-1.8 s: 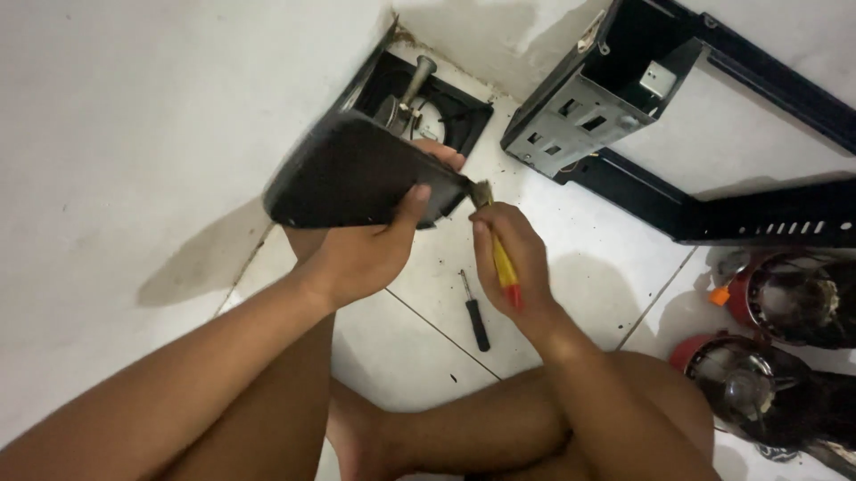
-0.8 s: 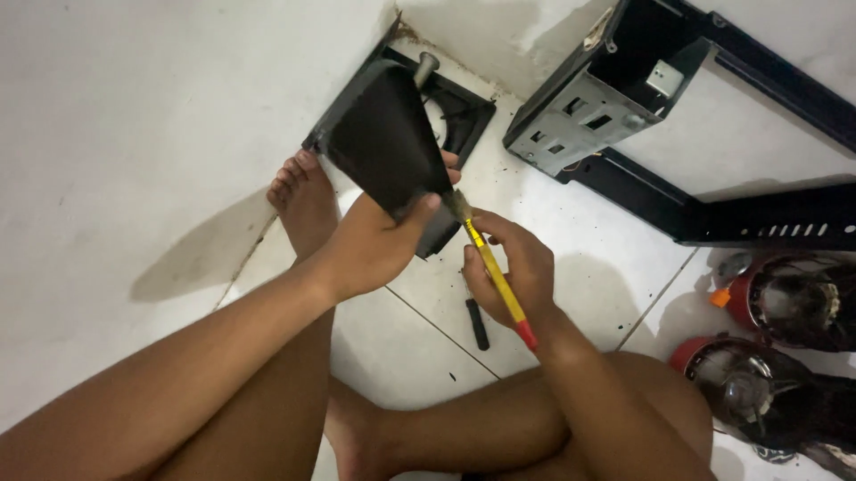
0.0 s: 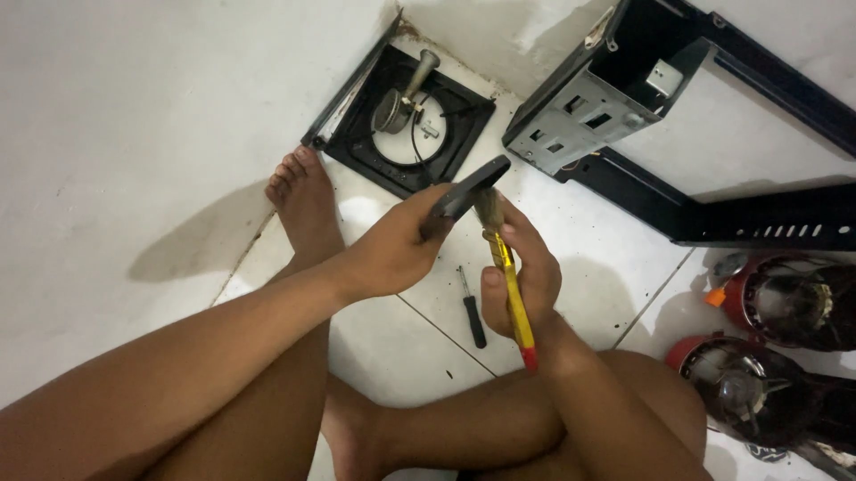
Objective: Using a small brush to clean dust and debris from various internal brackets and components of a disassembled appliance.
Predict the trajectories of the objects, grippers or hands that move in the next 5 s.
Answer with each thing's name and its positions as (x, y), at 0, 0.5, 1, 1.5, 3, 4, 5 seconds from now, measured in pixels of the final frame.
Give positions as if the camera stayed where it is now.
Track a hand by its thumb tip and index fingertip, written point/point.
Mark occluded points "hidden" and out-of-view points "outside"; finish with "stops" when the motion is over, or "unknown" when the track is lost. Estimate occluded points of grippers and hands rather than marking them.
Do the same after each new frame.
long black metal panel: (465, 195) (475, 204) (486, 201) (492, 245) (433, 192) (445, 167) (444, 167)
yellow paintbrush with red tip: (508, 277) (511, 279) (502, 275) (531, 276) (513, 227) (474, 253) (480, 222)
left hand: (446, 220)/(471, 184) (444, 234)/(478, 189) (448, 228)/(495, 175) (490, 258)/(516, 185) (434, 180)/(458, 143) (452, 165)/(479, 131) (452, 142)/(482, 122)
right hand: (487, 269)/(497, 229) (492, 265)/(503, 220) (484, 257)/(487, 212) (495, 217)/(488, 194) (496, 207)/(486, 194) (455, 244)/(451, 220) (477, 230)/(474, 223)

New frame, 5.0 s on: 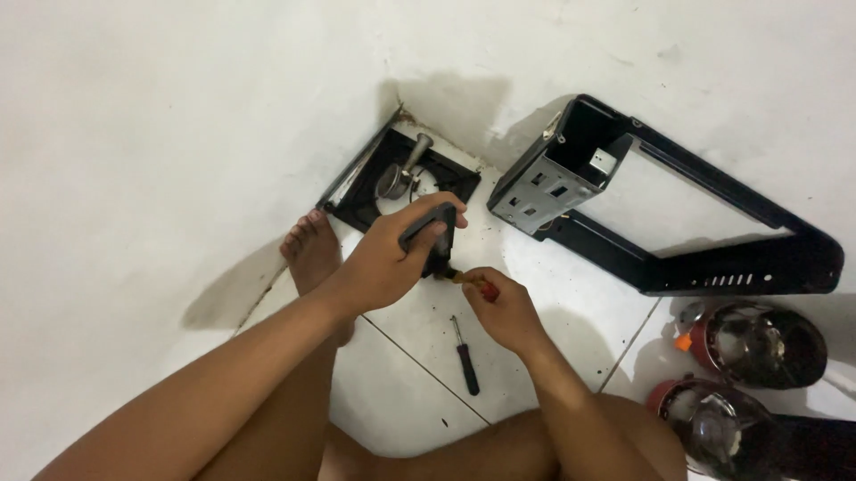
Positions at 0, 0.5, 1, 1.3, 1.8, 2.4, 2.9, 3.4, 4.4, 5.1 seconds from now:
long black metal panel: (436, 238) (434, 234) (431, 233) (431, 231) (430, 233) (435, 231) (425, 230) (416, 229) stops
left hand: (441, 219)/(465, 202) (437, 211)/(461, 199) (436, 213)/(459, 200) (436, 212)/(461, 199) (432, 213)/(458, 203) (442, 221)/(466, 202) (424, 221)/(446, 198) (426, 206)/(444, 193) (411, 196)/(437, 177) (417, 216)/(444, 200)
right hand: (467, 287)/(464, 282) (470, 288)/(462, 283) (470, 290)/(460, 285) (469, 289)/(461, 283) (466, 290)/(457, 286) (466, 278)/(449, 277) (457, 324)/(446, 313) (468, 309)/(449, 305) (459, 327)/(443, 322) (472, 328)/(445, 309)

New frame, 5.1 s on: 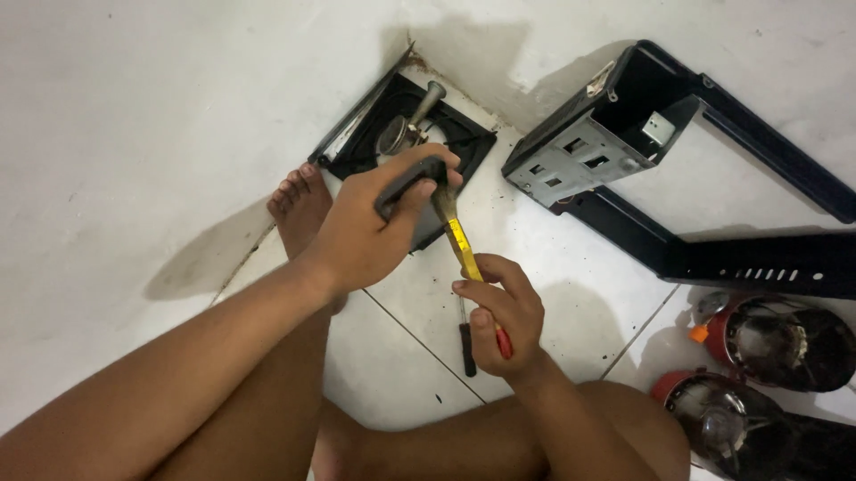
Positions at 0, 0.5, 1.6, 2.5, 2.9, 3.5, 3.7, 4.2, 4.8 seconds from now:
long black metal panel: (423, 198) (431, 185) (437, 196) (426, 196) (423, 194) (390, 176) (389, 183) (419, 179) (428, 153)
yellow paintbrush with red tip: (471, 267) (468, 263) (461, 260) (457, 264) (452, 265) (553, 244) (567, 274) (587, 269) hidden
left hand: (430, 177)/(462, 161) (433, 164)/(465, 139) (437, 193)/(469, 164) (430, 192)/(456, 163) (433, 175)/(454, 145) (344, 125)/(355, 85) (299, 128)/(308, 88) (330, 139)/(364, 137) (467, 246)/(461, 261)
right hand: (481, 308)/(451, 284) (478, 284)/(456, 278) (461, 258)/(450, 278) (459, 265)/(445, 284) (447, 264)/(442, 283) (534, 226)/(529, 206) (561, 214)/(537, 217) (594, 234)/(581, 231) (563, 257)/(559, 247)

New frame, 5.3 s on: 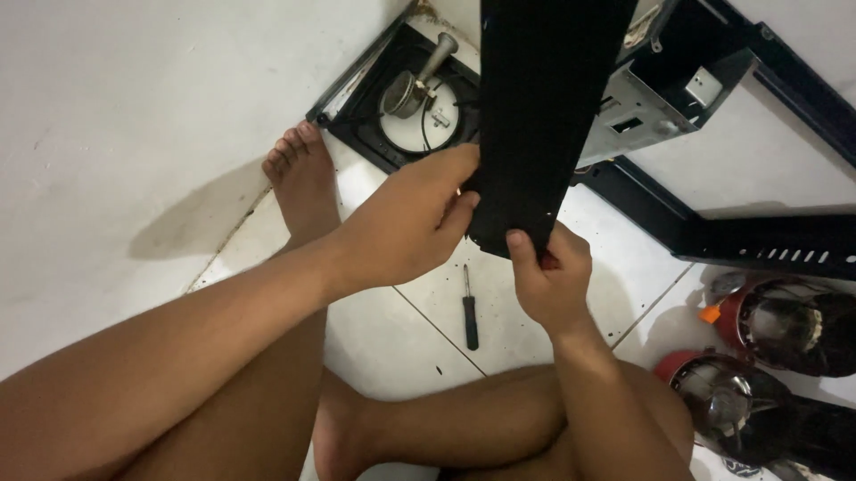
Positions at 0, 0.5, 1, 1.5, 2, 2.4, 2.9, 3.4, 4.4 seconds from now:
long black metal panel: (548, 87) (602, 95) (564, 115) (527, 122) (536, 113) (507, 101) (469, 161) stops
yellow paintbrush with red tip: hidden hidden (512, 284) (488, 322) (515, 287) (536, 275) (532, 230) (507, 228) (472, 231)
left hand: (468, 196)/(482, 170) (474, 200)/(489, 177) (486, 215)/(498, 207) (504, 294)/(514, 170) (489, 264)/(497, 141) (438, 241)/(445, 124) (420, 240)/(416, 190) (439, 219)/(421, 194) (412, 232)/(430, 180)
right hand: (518, 229)/(519, 253) (526, 230)/(517, 261) (531, 233)/(511, 249) (526, 267)/(512, 277) (491, 277)/(477, 240) (526, 214)/(515, 190) (526, 226)/(534, 178) (509, 229)/(499, 190) (476, 242)/(471, 194)

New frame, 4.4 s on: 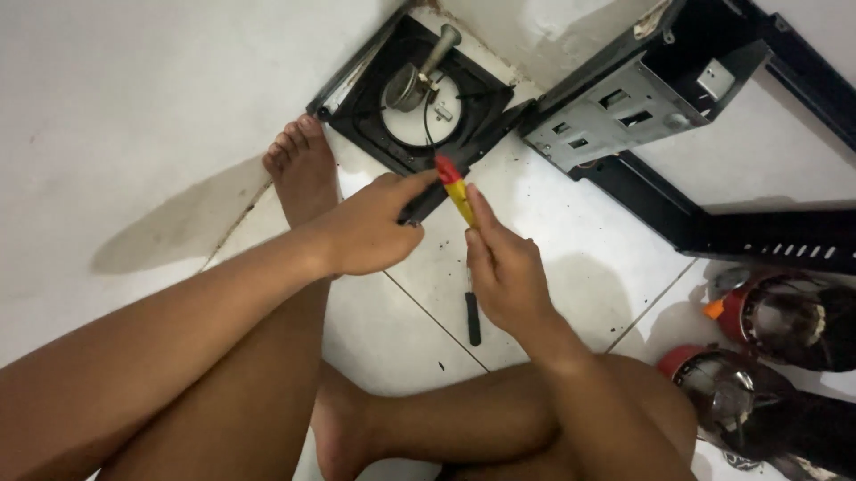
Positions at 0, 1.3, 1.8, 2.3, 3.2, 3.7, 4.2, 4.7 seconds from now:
long black metal panel: (471, 158) (473, 145) (479, 142) (473, 144) (436, 168) (448, 275) (482, 231) (451, 202)
yellow paintbrush with red tip: (475, 227) (480, 216) (485, 207) (535, 195) (570, 208) (524, 265) (539, 247) (596, 216)
left hand: (414, 228)/(431, 176) (409, 190)/(434, 160) (411, 189)/(431, 165) (411, 189)/(432, 163) (396, 162)/(414, 139) (416, 208)/(448, 209) (463, 298)/(502, 180) (441, 267)/(466, 152)
right hand: (478, 239)/(474, 190) (480, 229)/(482, 174) (486, 227)/(493, 171) (523, 224)/(548, 171) (546, 212)/(544, 205) (492, 282)/(489, 259) (498, 251)/(492, 239) (568, 208)/(546, 200)

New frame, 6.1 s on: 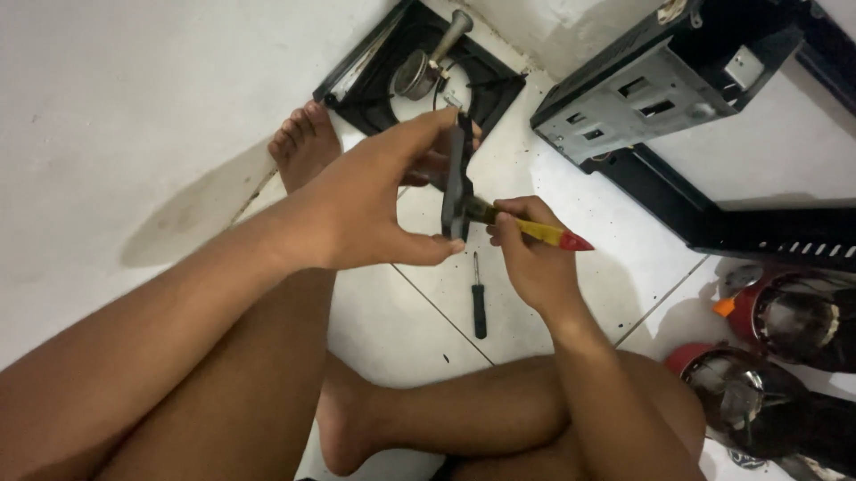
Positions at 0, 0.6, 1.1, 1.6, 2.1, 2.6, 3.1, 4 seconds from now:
long black metal panel: (457, 184) (460, 189) (457, 190) (457, 194) (443, 199) (441, 202) (445, 195) (446, 168)
yellow paintbrush with red tip: (524, 227) (546, 231) (520, 239) (548, 243) (520, 236) (527, 229) (531, 217) (520, 218)
left hand: (447, 248)/(466, 125) (444, 258)/(471, 142) (439, 254)/(466, 124) (440, 257)/(477, 133) (429, 249)/(467, 154) (418, 251)/(462, 152) (428, 250)/(454, 141) (463, 226)/(443, 124)
right hand: (501, 218)/(496, 209) (524, 228)/(508, 223) (498, 238)/(484, 237) (523, 236)/(502, 232) (506, 239)/(498, 231) (514, 230)/(510, 216) (524, 211)/(514, 204) (513, 215)/(498, 215)

